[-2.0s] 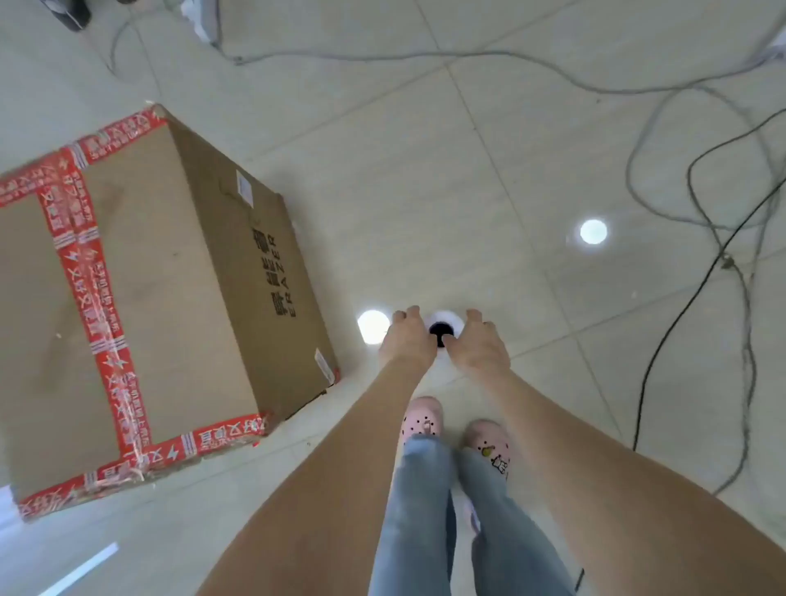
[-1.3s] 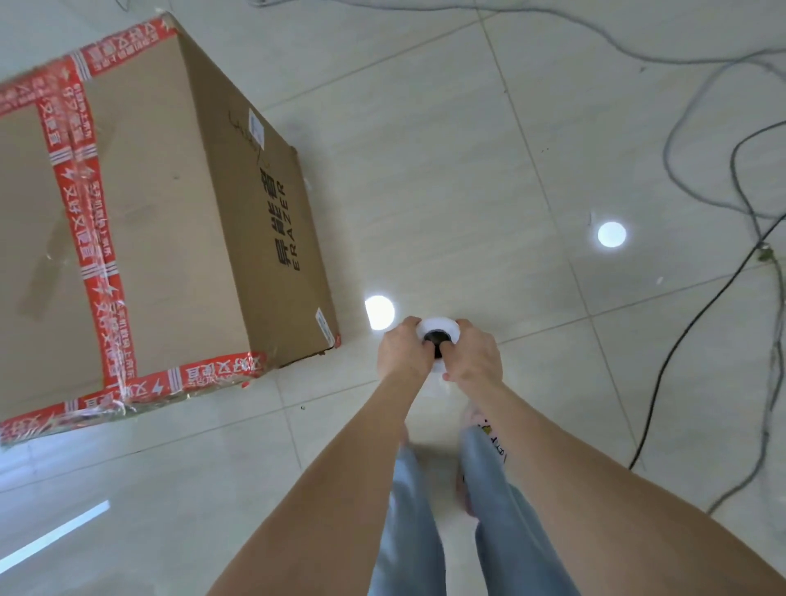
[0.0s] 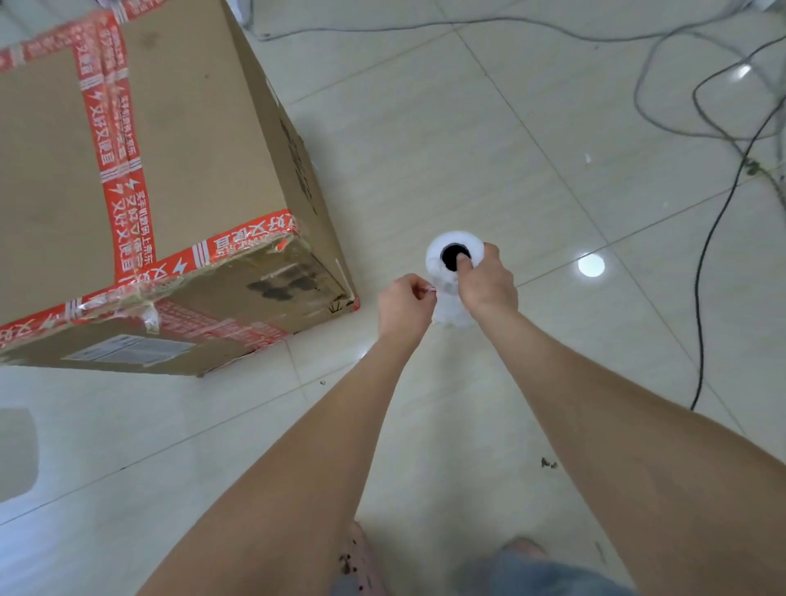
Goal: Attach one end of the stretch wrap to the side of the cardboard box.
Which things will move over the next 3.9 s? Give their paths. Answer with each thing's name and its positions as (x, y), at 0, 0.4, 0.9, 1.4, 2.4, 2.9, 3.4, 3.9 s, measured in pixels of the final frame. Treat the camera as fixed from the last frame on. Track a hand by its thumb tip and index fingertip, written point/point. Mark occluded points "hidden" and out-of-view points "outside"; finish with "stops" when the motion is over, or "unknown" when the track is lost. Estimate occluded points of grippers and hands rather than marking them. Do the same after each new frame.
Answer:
white stretch wrap roll: (453, 276) (451, 285) (455, 300) (451, 325) (445, 306) (446, 308) (448, 318) (452, 321)
left hand: (423, 296)/(432, 295) (415, 252)/(420, 255) (436, 239)/(437, 245) (437, 269)/(427, 278) (373, 266)/(382, 266) (348, 253)/(356, 253) (323, 261)/(333, 263) (315, 283)/(320, 283)
right hand: (468, 255)/(482, 251) (466, 232)/(474, 218) (461, 240)/(493, 218) (440, 313)/(438, 325) (428, 264)/(473, 234) (426, 258)/(472, 231) (433, 269)/(453, 228) (376, 292)/(379, 241)

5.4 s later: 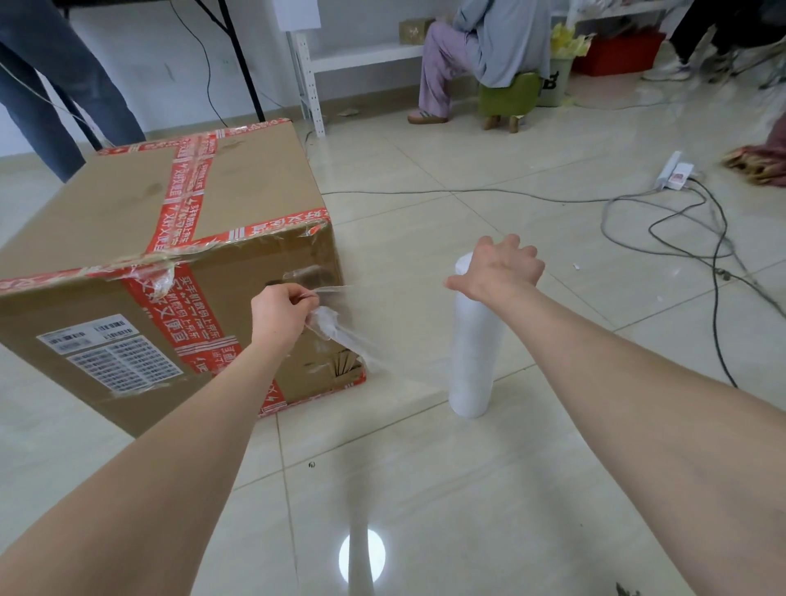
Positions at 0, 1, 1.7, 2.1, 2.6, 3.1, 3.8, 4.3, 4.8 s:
white stretch wrap roll: (475, 340) (480, 329) (483, 323) (479, 318) stops
left hand: (312, 296)/(315, 298) (296, 291)/(300, 293) (281, 287)/(284, 289) (271, 292)/(274, 290) (284, 283)/(280, 286) (271, 271)/(269, 275) (247, 277)/(283, 249) (293, 297)/(324, 274) (288, 304)/(319, 276)
right hand: (452, 281)/(488, 253) (464, 275)/(470, 246) (368, 312)/(381, 253) (357, 270)/(368, 279) (351, 256)/(361, 266) (369, 253)/(382, 259) (366, 247)/(380, 255) (364, 248)/(379, 253) (330, 309)/(352, 271)

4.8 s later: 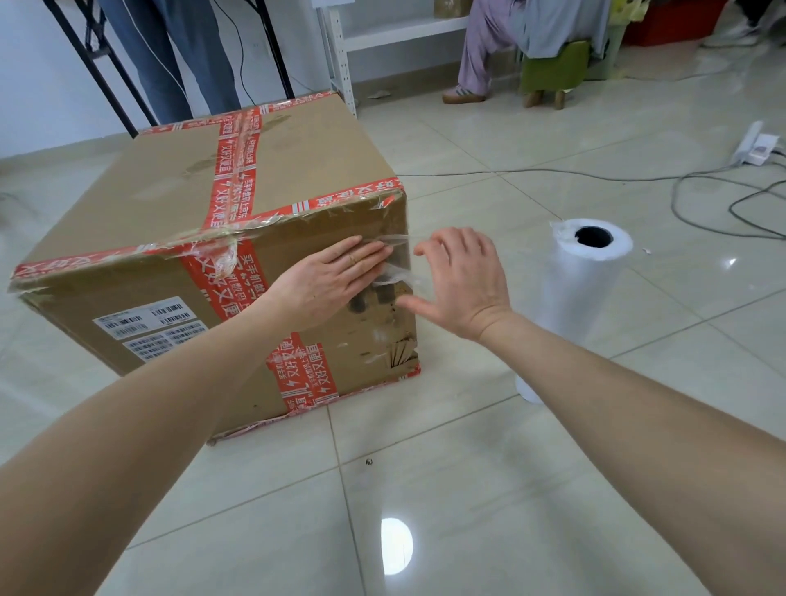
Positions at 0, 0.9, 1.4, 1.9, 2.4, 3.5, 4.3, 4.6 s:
left hand: (353, 288)/(390, 256) (344, 304)/(333, 299) (353, 352)/(355, 362) (349, 361)/(348, 374) (356, 367)/(359, 380) (379, 314)/(413, 290) (384, 371)/(419, 353) (389, 381)/(420, 362)
right hand: (403, 294)/(427, 250) (399, 371)/(383, 360) (399, 398)/(398, 388) (378, 383)/(379, 389) (397, 392)/(395, 402) (382, 403)/(388, 413) (437, 403)/(442, 379) (445, 405)/(451, 381)

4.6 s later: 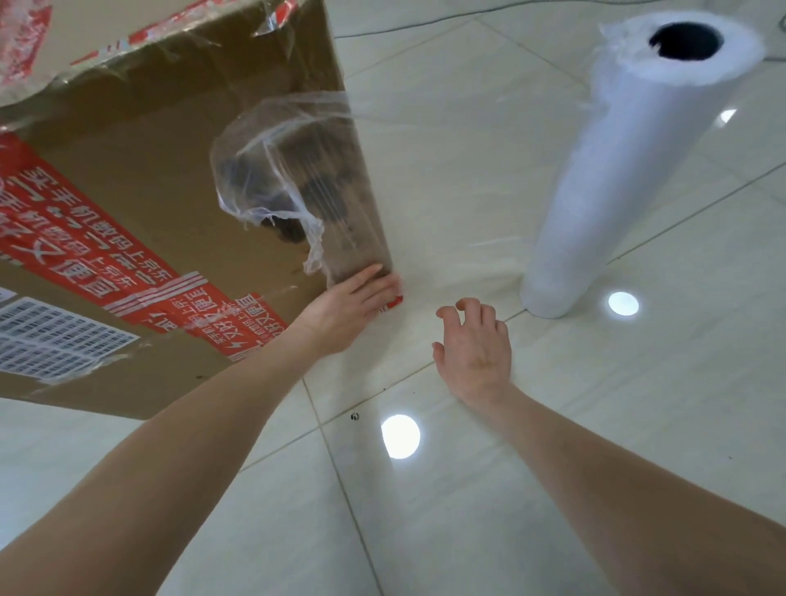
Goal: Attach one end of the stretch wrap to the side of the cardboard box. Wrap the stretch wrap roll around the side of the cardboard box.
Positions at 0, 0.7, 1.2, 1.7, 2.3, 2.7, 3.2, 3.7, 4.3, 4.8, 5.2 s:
white stretch wrap roll: (610, 170) (610, 170) (610, 170) (610, 170) (610, 170) (610, 170) (597, 179) (576, 281) (507, 164) (458, 142) (451, 139)
left hand: (365, 319)/(401, 290) (352, 314)/(394, 290) (361, 317)/(398, 286) (332, 203)/(361, 131) (345, 116)/(371, 17) outside outside (624, 55)/(617, 74) outside outside outside
right hand: (438, 339)/(443, 308) (446, 336)/(444, 307) (436, 333)/(432, 303) (423, 258)/(409, 225) (459, 155)/(438, 104) outside outside (670, 77)/(668, 81) outside outside outside

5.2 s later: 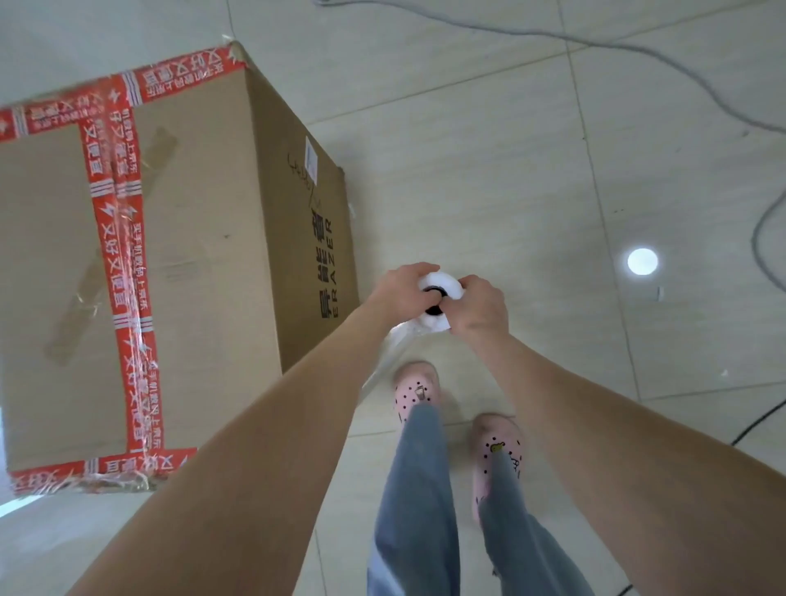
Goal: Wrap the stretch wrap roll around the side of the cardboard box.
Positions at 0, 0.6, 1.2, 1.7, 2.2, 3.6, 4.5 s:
white stretch wrap roll: (435, 302) (423, 252) (421, 233) (421, 222) (410, 183) (394, 145) (349, 111)
left hand: (433, 291)/(435, 265) (399, 234)/(385, 237) (385, 192)/(388, 189) (385, 172)/(399, 145) (369, 123)/(356, 123) (342, 47)/(348, 48) (287, 10)/(287, 14)
right hand: (449, 301)/(450, 296) (422, 235)/(435, 233) (425, 191)/(413, 185) (411, 176)/(415, 169) (400, 105)/(397, 94) (372, 41)/(367, 42) outside

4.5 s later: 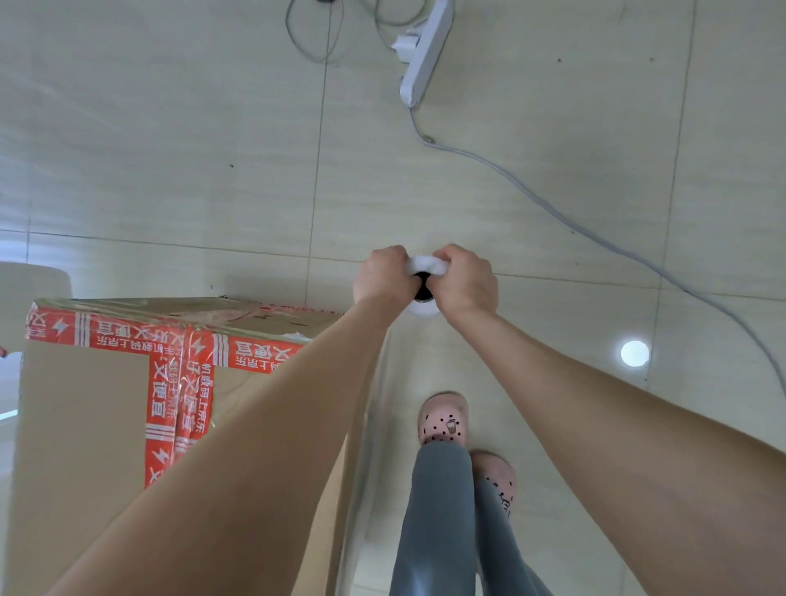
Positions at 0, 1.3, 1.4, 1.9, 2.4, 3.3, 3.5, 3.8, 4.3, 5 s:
white stretch wrap roll: (424, 286) (328, 219) (331, 214) (280, 196) (249, 191) (195, 189) (174, 191) (147, 206) (134, 206) (101, 231)
left hand: (406, 274)/(404, 273) (316, 216)/(303, 197) (313, 210)/(315, 179) (262, 201)/(254, 206) (223, 185)/(221, 174) (172, 188)/(172, 185) (153, 196)/(151, 198) (136, 218)/(133, 229) (111, 210)/(116, 210) (75, 237)/(87, 228)
right hand: (441, 274)/(432, 261) (331, 213)/(338, 207) (322, 213)/(333, 207) (276, 180)/(267, 174) (250, 178)/(244, 173) (186, 170)/(182, 172) (156, 168)/(152, 176) (144, 192)/(146, 185) (124, 196)/(123, 194) (88, 223)/(91, 218)

